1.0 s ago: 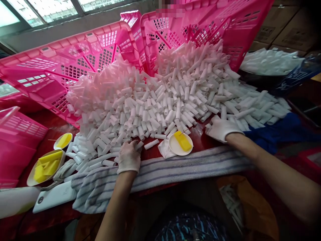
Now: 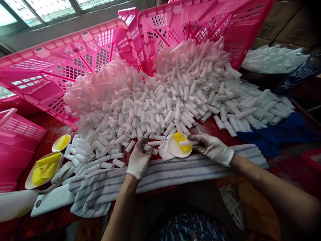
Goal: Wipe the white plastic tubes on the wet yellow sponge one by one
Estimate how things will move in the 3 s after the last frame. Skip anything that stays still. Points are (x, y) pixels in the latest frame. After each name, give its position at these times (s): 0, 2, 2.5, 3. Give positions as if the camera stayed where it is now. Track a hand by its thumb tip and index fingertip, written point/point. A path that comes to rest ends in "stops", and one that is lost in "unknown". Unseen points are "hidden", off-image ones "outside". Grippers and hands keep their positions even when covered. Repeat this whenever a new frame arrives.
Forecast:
white plastic tube: hidden (152, 144) (189, 140) (187, 140)
short white plastic tube: hidden (133, 144) (156, 148) (163, 144)
left hand: (152, 146)/(148, 142) (132, 147)/(131, 142) (156, 147)/(154, 143) (166, 147)/(163, 139)
right hand: (190, 144)/(186, 139) (152, 146)/(151, 151) (189, 141)/(186, 134) (189, 140)/(187, 135)

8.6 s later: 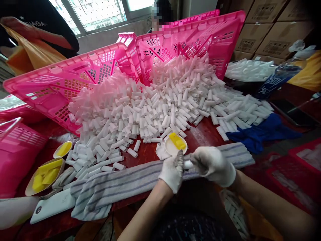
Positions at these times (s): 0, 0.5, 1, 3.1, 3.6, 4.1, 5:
white plastic tube: (223, 133) (223, 133) hidden (187, 150) (195, 168) hidden hidden
short white plastic tube: hidden hidden (148, 145) (173, 155) hidden hidden hidden
white plastic tube: hidden hidden hidden hidden hidden (219, 116) (181, 138)
short white plastic tube: hidden hidden hidden (119, 167) (119, 167) (131, 157) (156, 144)

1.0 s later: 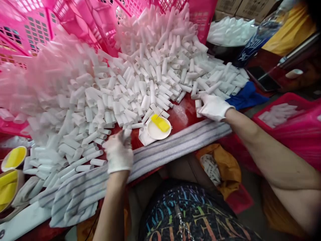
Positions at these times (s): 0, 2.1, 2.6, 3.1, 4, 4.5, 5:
white plastic tube: hidden (170, 133) (179, 150) hidden hidden hidden hidden
short white plastic tube: (127, 134) (157, 140) hidden hidden hidden hidden hidden
white plastic tube: hidden hidden hidden (200, 90) (163, 120) (165, 121) (166, 124)
short white plastic tube: hidden (90, 168) (90, 168) (109, 150) (135, 132) (141, 130) (142, 131)
left hand: (129, 135)/(125, 130) (161, 142)/(158, 137) (174, 139)/(181, 147) (104, 151)/(109, 144) (137, 133)/(134, 127) (146, 132)/(144, 127) (147, 133)/(145, 127)

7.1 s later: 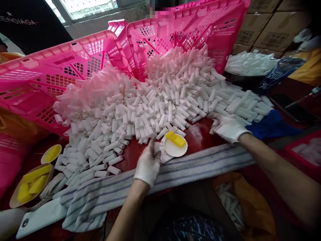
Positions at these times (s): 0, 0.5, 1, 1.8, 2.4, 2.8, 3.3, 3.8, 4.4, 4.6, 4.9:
white plastic tube: (214, 127) (185, 144) (176, 145) (179, 150) (178, 156) (196, 175) (253, 205) hidden hidden hidden hidden
short white plastic tube: (156, 148) (152, 144) (154, 145) (151, 154) (163, 160) hidden hidden hidden hidden hidden hidden
white plastic tube: hidden (216, 131) (216, 131) (216, 131) (216, 131) (216, 131) (216, 131) (194, 139) (177, 145) (177, 146) (179, 148)
left hand: (159, 151)/(156, 137) (155, 148)/(151, 139) (156, 149)/(152, 141) (153, 157)/(153, 151) (173, 160)/(165, 155) (194, 164)/(198, 171) (132, 140)/(132, 134) (140, 143)/(139, 141) (142, 143)/(146, 138) (145, 141)/(148, 138) (145, 140)/(150, 138)
right hand: (209, 129)/(206, 119) (186, 144)/(184, 141) (178, 143)/(176, 142) (180, 151)/(177, 146) (184, 150)/(183, 149) (195, 162)/(197, 170) (231, 141)/(226, 137) (191, 139)/(187, 136) (180, 145)/(177, 142) unknown

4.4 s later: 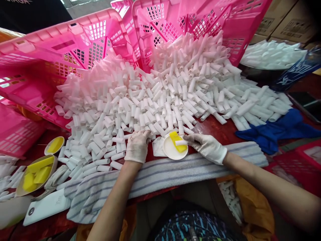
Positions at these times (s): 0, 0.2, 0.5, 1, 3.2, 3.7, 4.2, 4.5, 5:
white plastic tube: (183, 143) (184, 144) (185, 146) (186, 148) (221, 179) hidden hidden hidden hidden
left hand: (147, 138)/(150, 134) (149, 136)/(152, 133) (149, 136)/(154, 134) (143, 135)/(147, 131) (210, 166)/(209, 182) (179, 154)/(163, 136) (183, 162)/(167, 135) stops

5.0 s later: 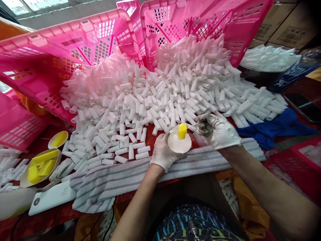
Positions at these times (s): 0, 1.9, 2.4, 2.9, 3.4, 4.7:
yellow sponge: (182, 131) (180, 141) stops
thin wooden stick: (193, 126) (191, 137) (191, 137) (191, 137) (194, 138) hidden
right hand: (202, 115)/(199, 121) (194, 132)/(194, 133) (181, 139)/(180, 136) (196, 132)/(195, 133) (206, 132)/(201, 132) unknown

